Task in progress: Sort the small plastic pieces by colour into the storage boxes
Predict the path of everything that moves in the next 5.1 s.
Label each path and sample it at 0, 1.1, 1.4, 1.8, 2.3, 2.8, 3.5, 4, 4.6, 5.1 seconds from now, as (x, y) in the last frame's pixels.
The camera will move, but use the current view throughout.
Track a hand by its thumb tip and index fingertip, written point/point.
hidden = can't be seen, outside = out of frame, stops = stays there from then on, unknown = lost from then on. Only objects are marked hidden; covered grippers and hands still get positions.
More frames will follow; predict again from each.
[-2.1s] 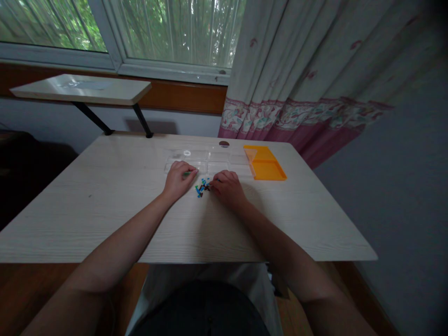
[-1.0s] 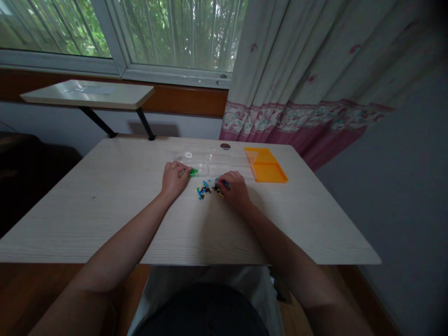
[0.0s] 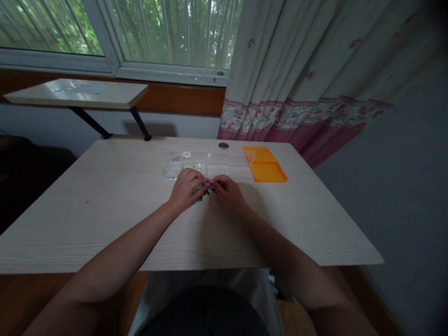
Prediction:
small white plastic piece: hidden hidden hidden hidden (206, 190) (211, 181) (208, 182) hidden hidden hidden
left hand: (209, 186)/(209, 181) (189, 169)/(190, 169) (190, 170)/(190, 170) (191, 170)/(192, 171) (188, 170)/(189, 168) (204, 183)/(209, 177) (203, 180)/(204, 179) (190, 170)/(189, 170) (187, 170)/(189, 168) (186, 171)/(190, 168)
right hand: (211, 181)/(211, 185) (207, 193)/(207, 189) (207, 194)/(206, 190) (203, 196)/(203, 193) (206, 191)/(206, 191) (211, 181)/(211, 183) (210, 182)/(207, 183) (203, 188)/(200, 186) stops

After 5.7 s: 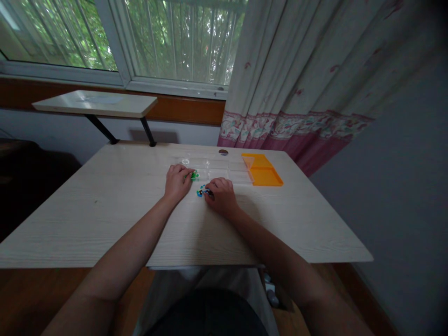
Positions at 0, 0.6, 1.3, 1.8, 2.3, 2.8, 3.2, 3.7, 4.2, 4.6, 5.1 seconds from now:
small white plastic piece: hidden hidden hidden (197, 192) (197, 183) (180, 178) hidden hidden hidden hidden hidden
small white plastic piece: hidden hidden hidden hidden (209, 187) (219, 181) (217, 182) (212, 183) (208, 181) hidden hidden
left hand: (190, 174)/(194, 171) (191, 176)/(196, 174) (192, 192)/(199, 190) (195, 191)/(198, 192) (196, 183)/(193, 184) (188, 174)/(189, 172) (188, 172)/(193, 169) (210, 187)/(211, 183) (204, 183)/(207, 181) (200, 180)/(204, 179) (210, 192)/(213, 186)
right hand: (206, 193)/(206, 189) (210, 190)/(205, 185) (212, 191)/(208, 188) (209, 191)/(207, 189) (211, 187)/(211, 188) (220, 180)/(221, 183) (219, 180)/(219, 184) (213, 183)/(213, 187) (216, 183)/(213, 184) (211, 202)/(208, 200) (213, 186)/(212, 189)

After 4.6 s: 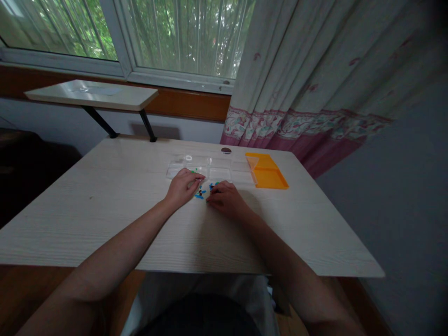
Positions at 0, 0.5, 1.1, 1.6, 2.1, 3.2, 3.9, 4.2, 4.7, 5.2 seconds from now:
left hand: (200, 180)/(204, 179) (209, 193)/(213, 187) (202, 181)/(202, 180) (190, 172)/(189, 171) (190, 172)/(191, 171) (210, 189)/(211, 187) (193, 173)/(193, 173) (192, 174)/(194, 172) (190, 172)/(195, 171) (212, 190)/(214, 185)
right hand: (210, 203)/(207, 202) (213, 187)/(212, 190) (214, 188)/(209, 186) (202, 199)/(199, 196) (207, 194)/(204, 193) (212, 184)/(212, 187) (233, 180)/(232, 182) (229, 182)/(228, 183) (226, 183)/(225, 185) (215, 182)/(215, 186)

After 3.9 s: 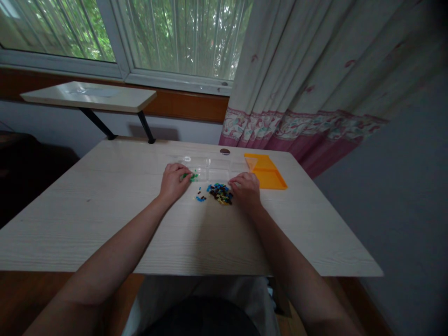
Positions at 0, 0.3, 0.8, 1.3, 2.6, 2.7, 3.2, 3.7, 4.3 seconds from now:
small white plastic piece: hidden hidden hidden hidden hidden (228, 187) (220, 186) (212, 188) hidden
left hand: (191, 175)/(192, 174) (191, 175)/(193, 173) (188, 174)/(193, 172) (211, 192)/(213, 186) (192, 175)/(191, 175) (190, 173)/(191, 172) (207, 190)/(211, 184) (209, 191)/(210, 191) (200, 179)/(200, 181)
right hand: (232, 181)/(231, 183) (228, 183)/(227, 184) (225, 184)/(224, 186) (214, 184)/(214, 187) (230, 189)/(228, 190) (228, 187)/(227, 188) (218, 186)/(218, 189) (217, 188)/(215, 191) (229, 198)/(226, 199)

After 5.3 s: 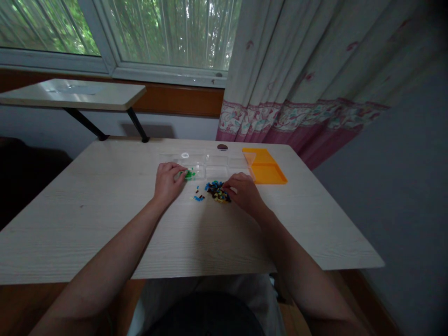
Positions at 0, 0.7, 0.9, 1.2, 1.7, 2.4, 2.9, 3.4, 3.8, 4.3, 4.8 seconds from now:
small white plastic piece: (223, 188) (211, 188) (210, 190) hidden hidden hidden hidden hidden hidden hidden hidden
left hand: (186, 172)/(187, 170) (210, 193)/(210, 187) (210, 193)/(209, 190) (196, 178)/(194, 176) (187, 173)/(187, 166) (198, 183)/(205, 179) (200, 185)/(206, 181) (206, 191)/(210, 186) (207, 192)/(209, 189) (204, 189)/(205, 188) (203, 188)/(204, 186)
right hand: (225, 188)/(224, 189) (213, 189)/(214, 191) (212, 190)/(213, 192) (223, 184)/(223, 186) (227, 191)/(224, 192) (222, 192)/(218, 191) (221, 191)/(220, 193) (214, 190)/(211, 192) (211, 191)/(209, 193) (223, 188)/(223, 189) (224, 195)/(221, 195)

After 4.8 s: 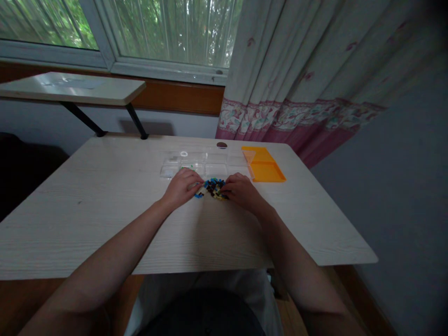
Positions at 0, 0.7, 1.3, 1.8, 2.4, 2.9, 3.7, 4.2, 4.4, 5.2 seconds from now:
left hand: (203, 185)/(203, 183) (187, 170)/(187, 170) (207, 189)/(211, 185) (201, 181)/(201, 180) (187, 169)/(187, 170) (193, 174)/(197, 171) (201, 181)/(205, 178) (200, 181)/(204, 178) (205, 183)/(207, 177) (199, 177)/(198, 176)
right hand: (223, 193)/(220, 192) (222, 187)/(222, 187) (211, 185)/(212, 188) (223, 178)/(220, 180) (216, 181)/(217, 182) (215, 181)/(216, 183) (217, 183)/(215, 185) (215, 180)/(213, 182) (212, 177)/(210, 181) (218, 182)/(216, 182)

